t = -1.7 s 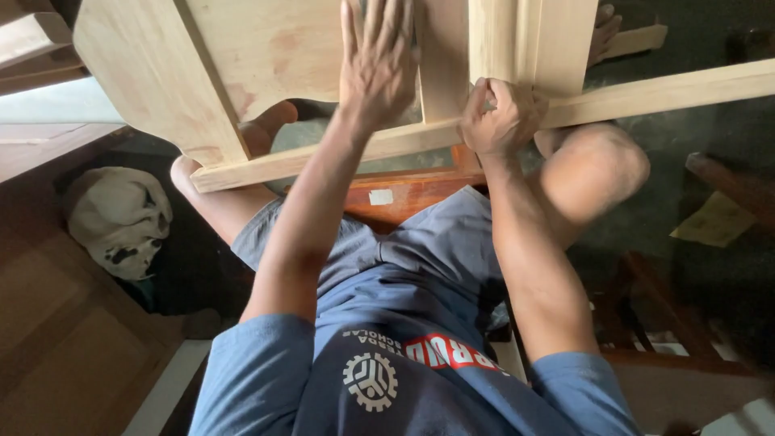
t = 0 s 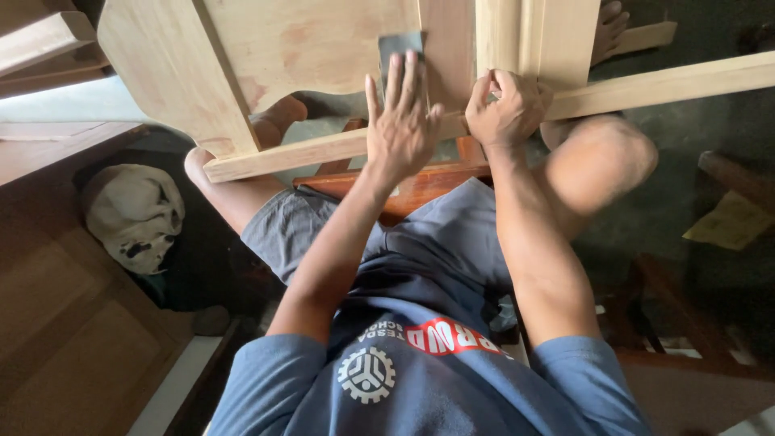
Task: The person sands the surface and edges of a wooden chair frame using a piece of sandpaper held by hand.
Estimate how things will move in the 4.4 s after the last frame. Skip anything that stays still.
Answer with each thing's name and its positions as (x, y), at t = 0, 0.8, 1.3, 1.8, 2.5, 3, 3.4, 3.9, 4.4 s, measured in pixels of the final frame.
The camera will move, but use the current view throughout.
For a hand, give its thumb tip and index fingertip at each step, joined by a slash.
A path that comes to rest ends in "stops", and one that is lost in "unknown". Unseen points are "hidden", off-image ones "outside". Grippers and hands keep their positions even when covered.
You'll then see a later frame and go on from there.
gray sandpaper piece: (400, 58) (399, 51) (388, 16) hidden hidden (247, 47) (357, 39) (399, 54) (360, 72)
left hand: (442, 106)/(420, 59) (441, 97)/(420, 52) (436, 60)/(415, 14) outside/(425, 25) unknown

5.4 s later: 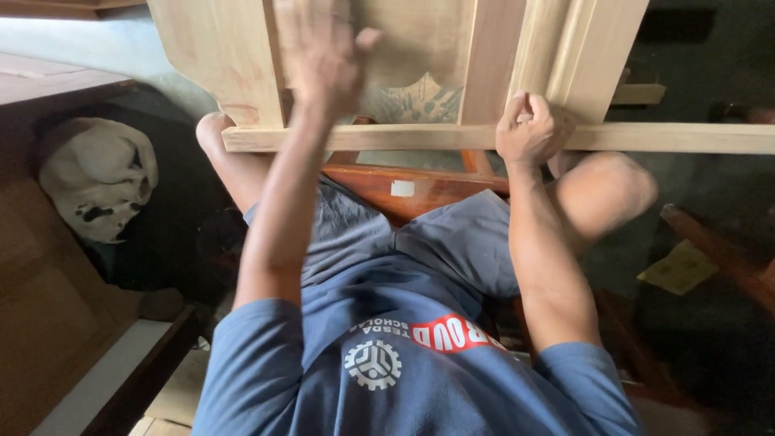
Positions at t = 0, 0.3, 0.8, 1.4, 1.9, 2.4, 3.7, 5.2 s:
wooden chair back frame: (496, 30) (498, 27) (498, 26) (500, 19) (500, 16) (484, 33) (494, 1) (499, 5)
gray sandpaper piece: hidden hidden hidden outside outside (305, 34) hidden outside
left hand: (386, 36)/outside (441, 23)/(408, 1) (403, 8)/outside (347, 15)/outside (396, 57)/outside (319, 71)/(318, 44) unknown
right hand: (525, 92)/(518, 112) (525, 92)/(518, 114) (524, 91)/(518, 109) (525, 92)/(519, 112) (524, 90)/(519, 115) (429, 122)/(446, 111) (510, 29)/(501, 73) (533, 27)/(503, 59)

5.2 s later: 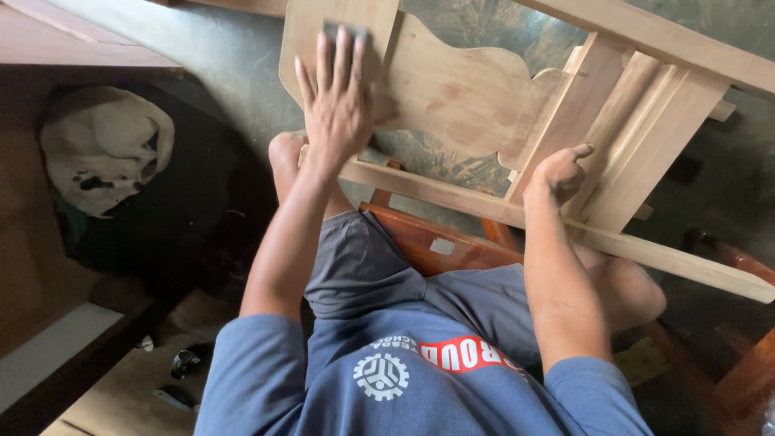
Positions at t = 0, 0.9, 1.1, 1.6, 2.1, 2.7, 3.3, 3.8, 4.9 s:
gray sandpaper piece: (345, 44) (310, 43) (306, 68) (304, 86) (310, 65) (300, 76) (329, 86) (371, 20) hidden
left hand: (366, 84)/(359, 38) (359, 88)/(322, 30) (357, 111)/(320, 59) (356, 128)/(319, 76) (364, 107)/(322, 55) (352, 124)/(314, 68) (379, 142)/(341, 80) (422, 89)/(384, 19) (421, 18)/outside

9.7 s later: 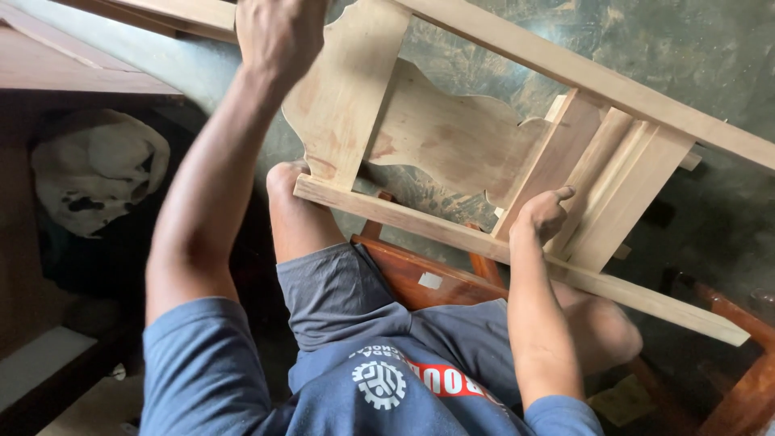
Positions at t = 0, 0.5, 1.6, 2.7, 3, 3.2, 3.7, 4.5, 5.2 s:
gray sandpaper piece: hidden (354, 41) (362, 77) (359, 87) (386, 20) (369, 64) (357, 67) (335, 19) (376, 77)
left hand: outside/(312, 4) (385, 87)/(357, 38) (406, 120)/(375, 71) (400, 138)/(380, 81) (424, 79)/(401, 24) (410, 114)/(387, 59) (400, 116)/(374, 61) (393, 62)/(360, 5) (413, 127)/(391, 72)

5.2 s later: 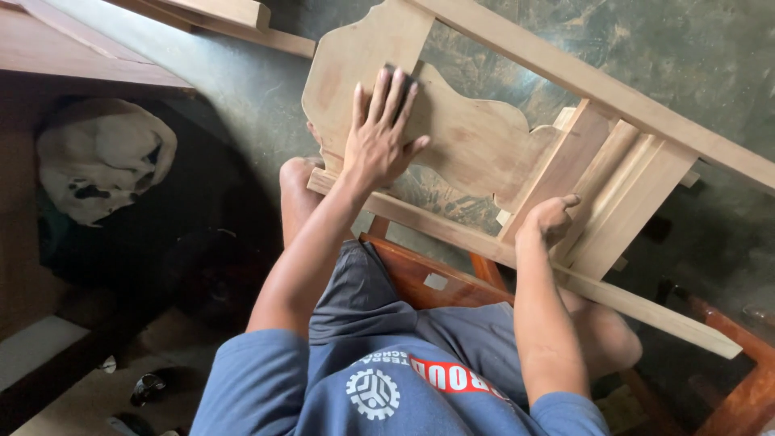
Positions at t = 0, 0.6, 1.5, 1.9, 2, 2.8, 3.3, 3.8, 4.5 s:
gray sandpaper piece: (398, 82) (376, 103) (346, 77) (333, 66) (336, 70) (356, 89) (383, 59) (400, 53) (380, 100)
left hand: (432, 132)/(413, 78) (415, 148)/(395, 95) (413, 74)/(388, 28) (379, 108)/(345, 61) (380, 70)/(341, 29) (399, 131)/(371, 76) (421, 107)/(397, 56) (444, 91)/(424, 43) (418, 148)/(396, 92)

